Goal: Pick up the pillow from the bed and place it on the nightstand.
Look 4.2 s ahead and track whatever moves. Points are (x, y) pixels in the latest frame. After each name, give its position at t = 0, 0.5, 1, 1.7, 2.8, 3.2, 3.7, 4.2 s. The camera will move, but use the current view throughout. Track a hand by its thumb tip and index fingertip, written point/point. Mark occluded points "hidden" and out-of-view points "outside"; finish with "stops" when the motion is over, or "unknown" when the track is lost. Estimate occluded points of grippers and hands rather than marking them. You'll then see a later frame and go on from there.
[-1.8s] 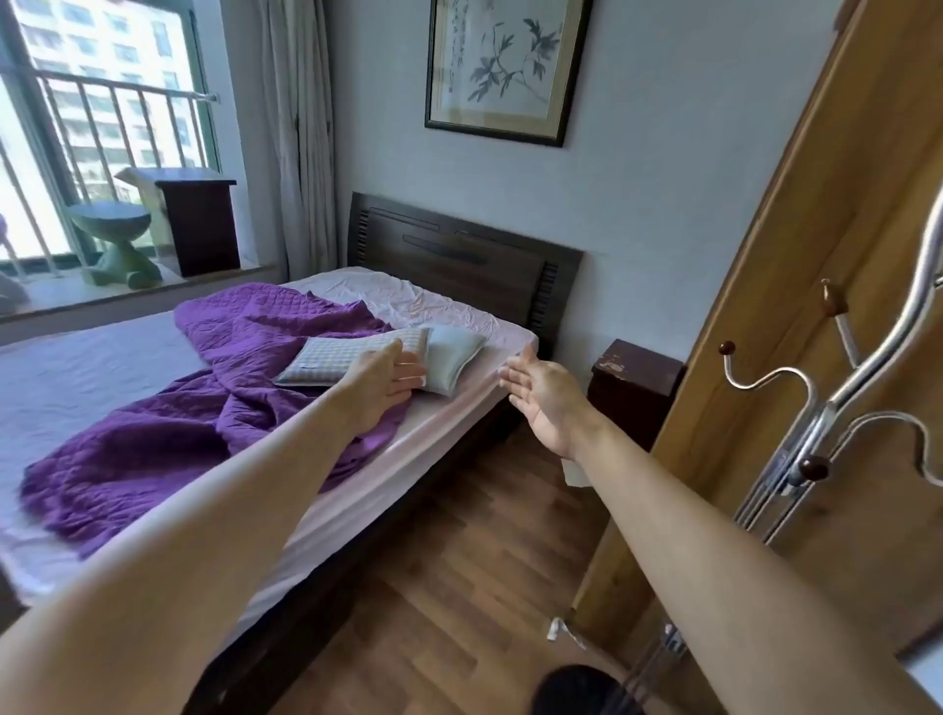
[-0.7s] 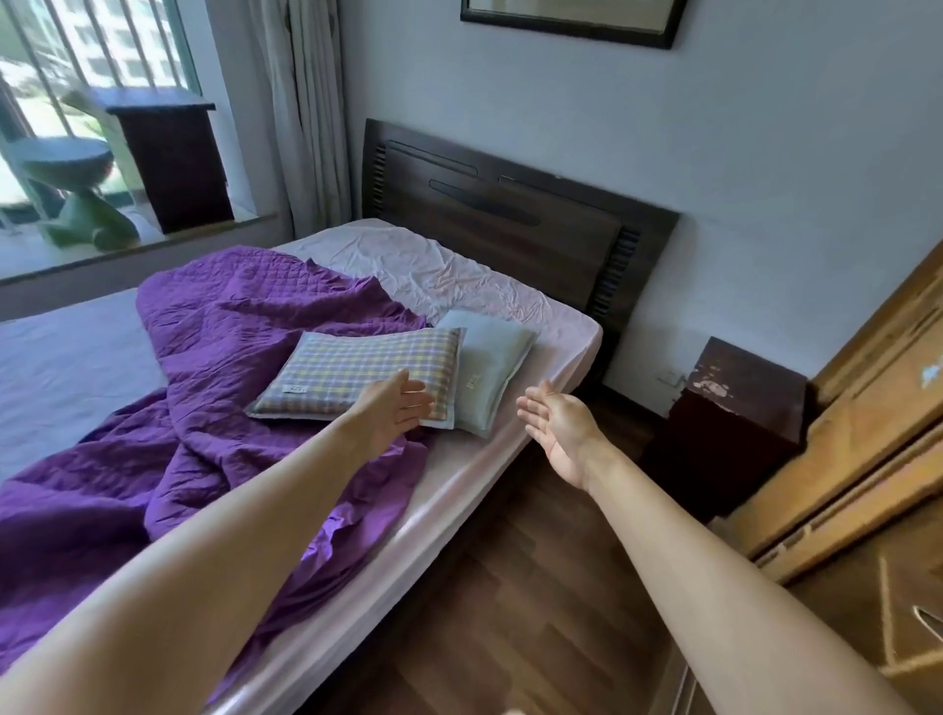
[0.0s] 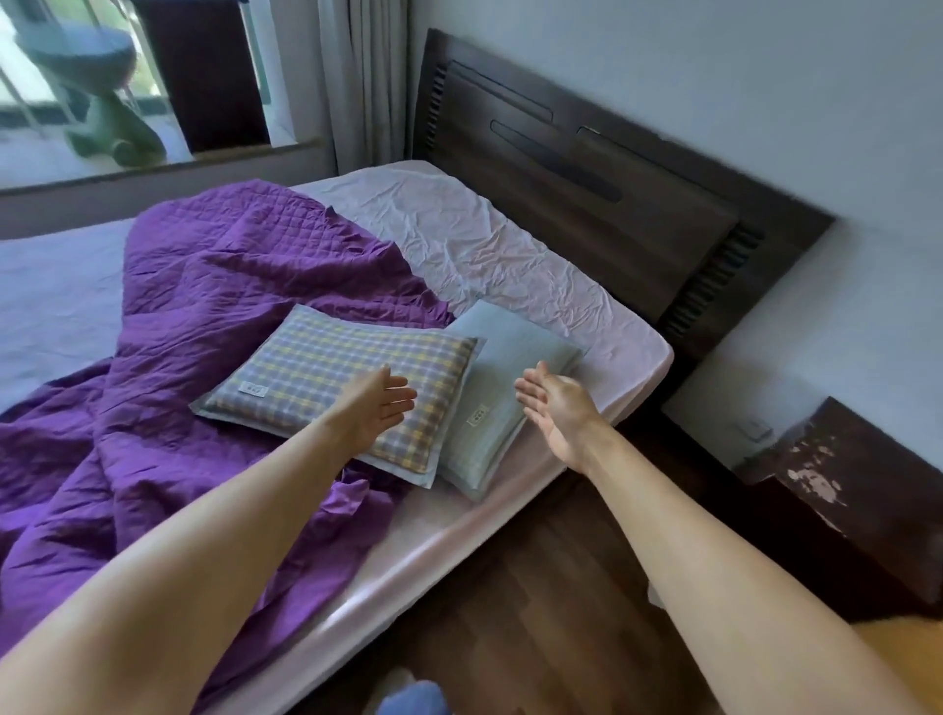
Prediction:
yellow and gray plaid pillow: (339, 377) (339, 377) (360, 393) (377, 398) (634, 342) (773, 411) (860, 467) (845, 490)
left hand: (388, 370)/(408, 385) (363, 392)/(378, 401) (364, 416)/(352, 430) (350, 393)/(344, 395) (598, 292)/(599, 291) (754, 344)/(750, 345) (859, 394)/(864, 395) (859, 425)/(859, 425)
right hand: (540, 363)/(525, 374) (478, 323)/(473, 338) (436, 335)/(435, 336) (433, 331)/(441, 337) (739, 352)/(732, 369) (912, 449)/(900, 466) outside outside

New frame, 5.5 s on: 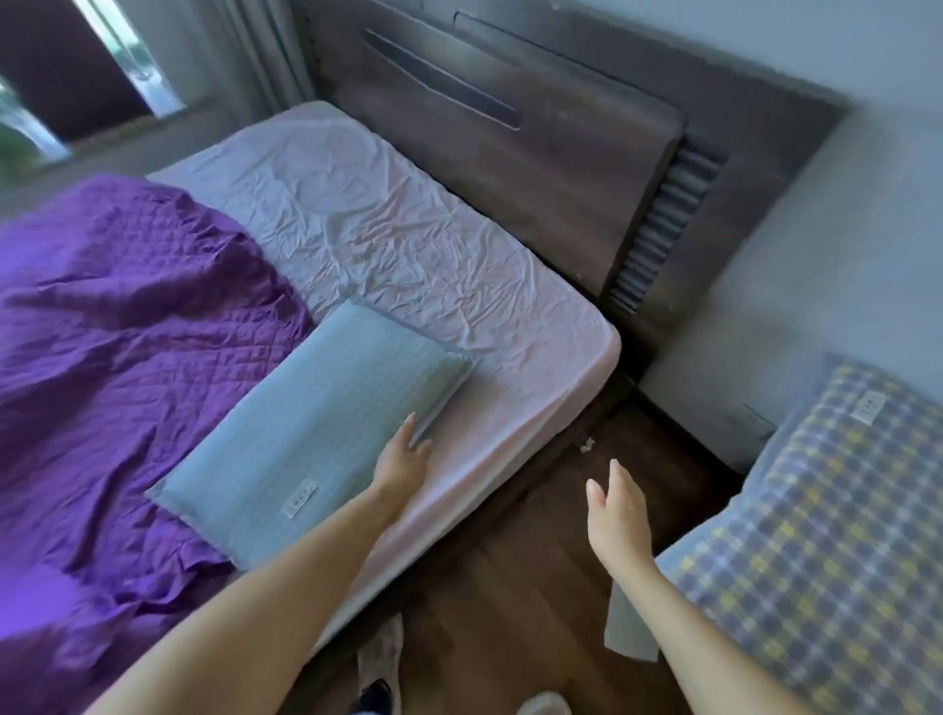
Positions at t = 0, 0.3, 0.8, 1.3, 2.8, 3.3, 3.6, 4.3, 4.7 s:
light blue checked pillow: (317, 427) (317, 427) (312, 425) (314, 429) (903, 604) (915, 603) (931, 599) (631, 539) hidden
purple quilted bedspread: (125, 383) (125, 383) (125, 383) (125, 383) (125, 383) (125, 383) (125, 383) (125, 383) (188, 360)
left hand: (428, 441)/(411, 410) (288, 422)/(278, 400) (251, 406)/(245, 387) (243, 389)/(248, 396) (794, 466)/(792, 489) (850, 541)/(835, 484) (821, 518)/(819, 474) (351, 448)/(344, 435) (331, 442)/(315, 425)
right hand: (594, 481)/(615, 458) (422, 459)/(449, 439) (329, 463)/(373, 449) (347, 459)/(380, 434) outside outside outside (470, 452)/(477, 443) (381, 462)/(388, 474)

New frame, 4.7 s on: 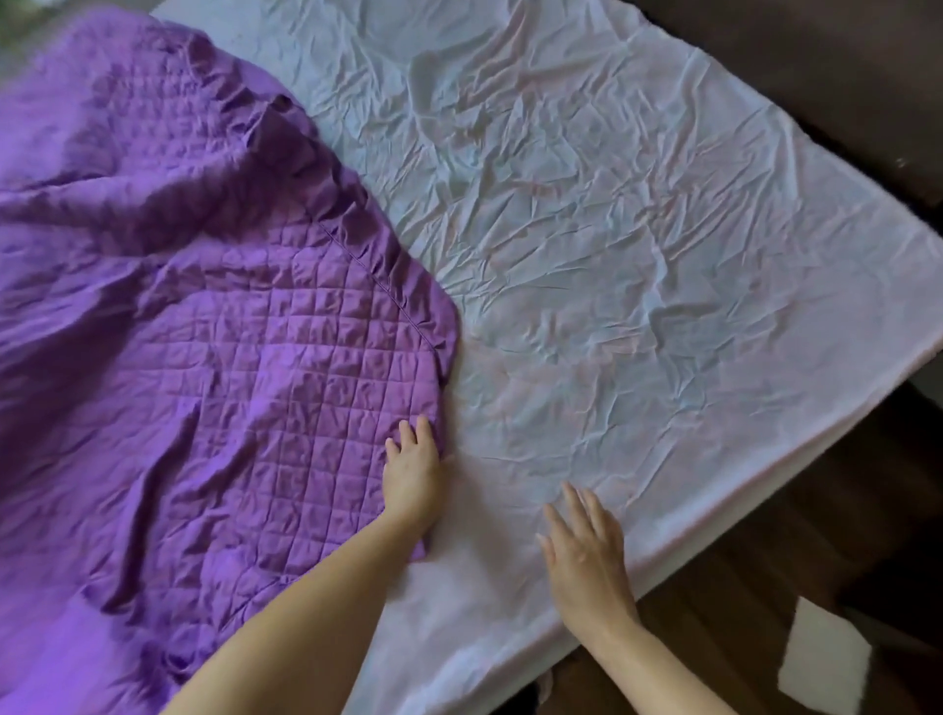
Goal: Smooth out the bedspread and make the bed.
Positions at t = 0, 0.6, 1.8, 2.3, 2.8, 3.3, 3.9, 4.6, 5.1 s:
purple quilted bedspread: (199, 369) (306, 352) (378, 347) (346, 325) (298, 333) (348, 287) (657, 359) (813, 359) (878, 322)
left hand: (446, 457)/(420, 424) (512, 423)/(510, 425) (464, 404)/(501, 390) (470, 389)/(477, 383) (417, 406)/(431, 400) (545, 338)/(545, 342) (680, 273)/(674, 279) (776, 234)/(769, 242) (824, 165)/(823, 174)
right hand: (543, 521)/(545, 526) (552, 427)/(562, 406) (582, 487)/(581, 450) (557, 452)/(558, 453) (512, 490)/(506, 500) (532, 399)/(531, 379) (845, 433)/(850, 431) (924, 439)/(914, 431) outside

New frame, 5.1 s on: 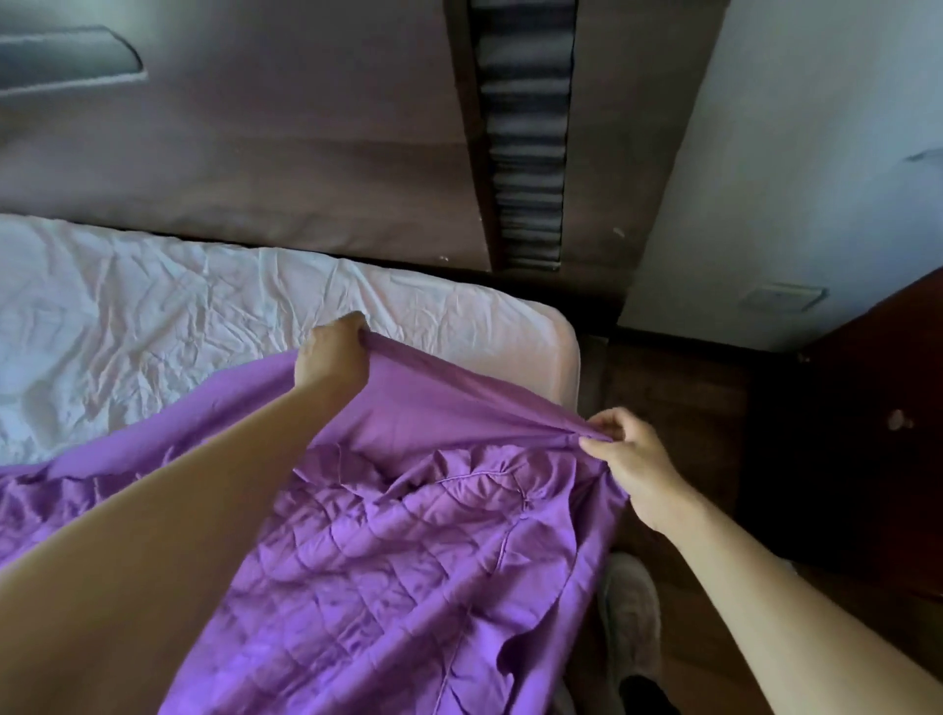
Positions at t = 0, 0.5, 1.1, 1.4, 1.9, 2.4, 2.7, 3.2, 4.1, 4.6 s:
purple quilted bedspread: (368, 545) (431, 426) (427, 409) (421, 411) (408, 423) (419, 407) (412, 402) (293, 532) stops
left hand: (346, 336)/(361, 334) (430, 294)/(446, 285) (450, 279)/(432, 279) (433, 280)/(441, 270) (369, 355)/(367, 340) (327, 252)/(322, 248) (336, 304)/(295, 293) (364, 295)/(342, 254) (370, 663)/(370, 615) outside
right hand: (579, 441)/(584, 432) (624, 362)/(618, 349) (569, 352)/(565, 354) (589, 388)/(574, 373) (565, 361)/(571, 351) (559, 303)/(577, 293) (571, 340)/(586, 320) (529, 340)/(537, 305) (489, 559)/(485, 502) outside

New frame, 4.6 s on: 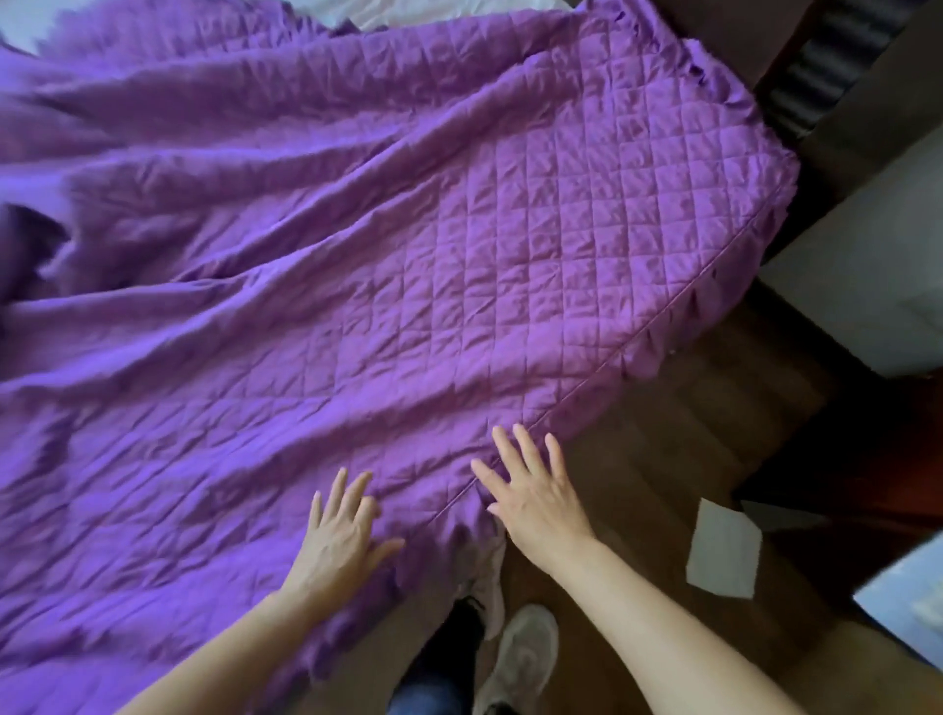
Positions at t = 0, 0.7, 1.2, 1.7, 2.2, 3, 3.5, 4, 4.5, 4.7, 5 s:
purple quilted bedspread: (339, 310) (339, 310) (339, 310) (339, 310) (339, 310) (339, 310) outside outside outside outside outside
left hand: (402, 529)/(368, 533) (278, 611)/(290, 569) outside/(98, 693) outside outside outside outside outside outside outside outside
right hand: (501, 525)/(488, 470) (420, 570)/(393, 525) outside/(172, 675) outside outside outside outside outside outside outside outside

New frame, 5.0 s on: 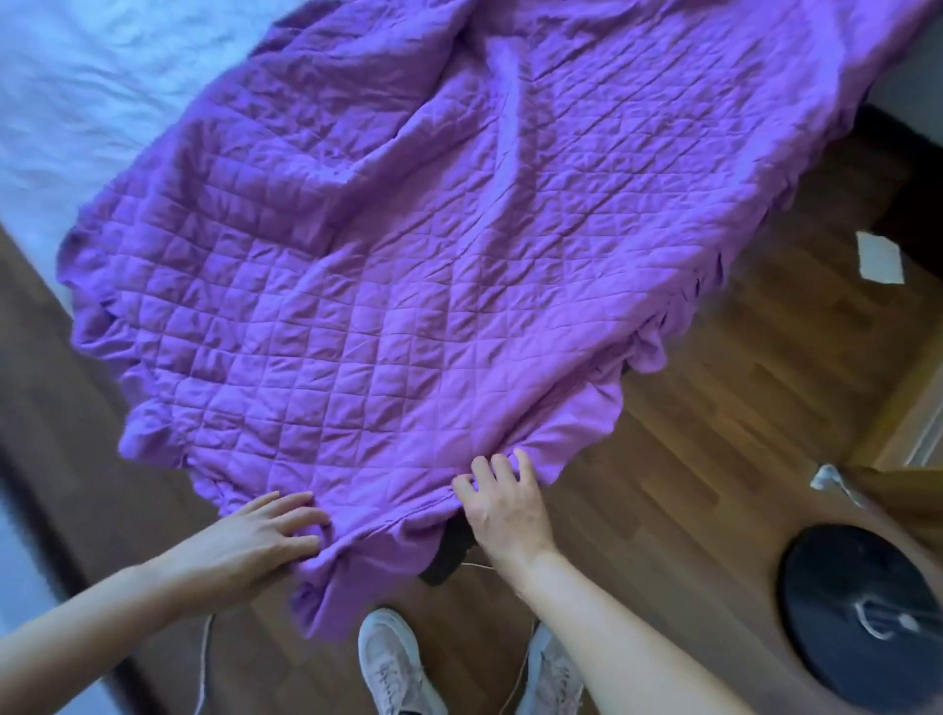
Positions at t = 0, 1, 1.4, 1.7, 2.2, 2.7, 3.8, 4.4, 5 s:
purple quilted bedspread: (449, 265) (521, 189) stops
left hand: (313, 567)/(312, 559) (293, 537)/(293, 482) outside outside outside outside outside outside outside
right hand: (484, 494)/(478, 493) (369, 528)/(353, 468) (172, 577)/(194, 493) outside outside outside outside outside outside

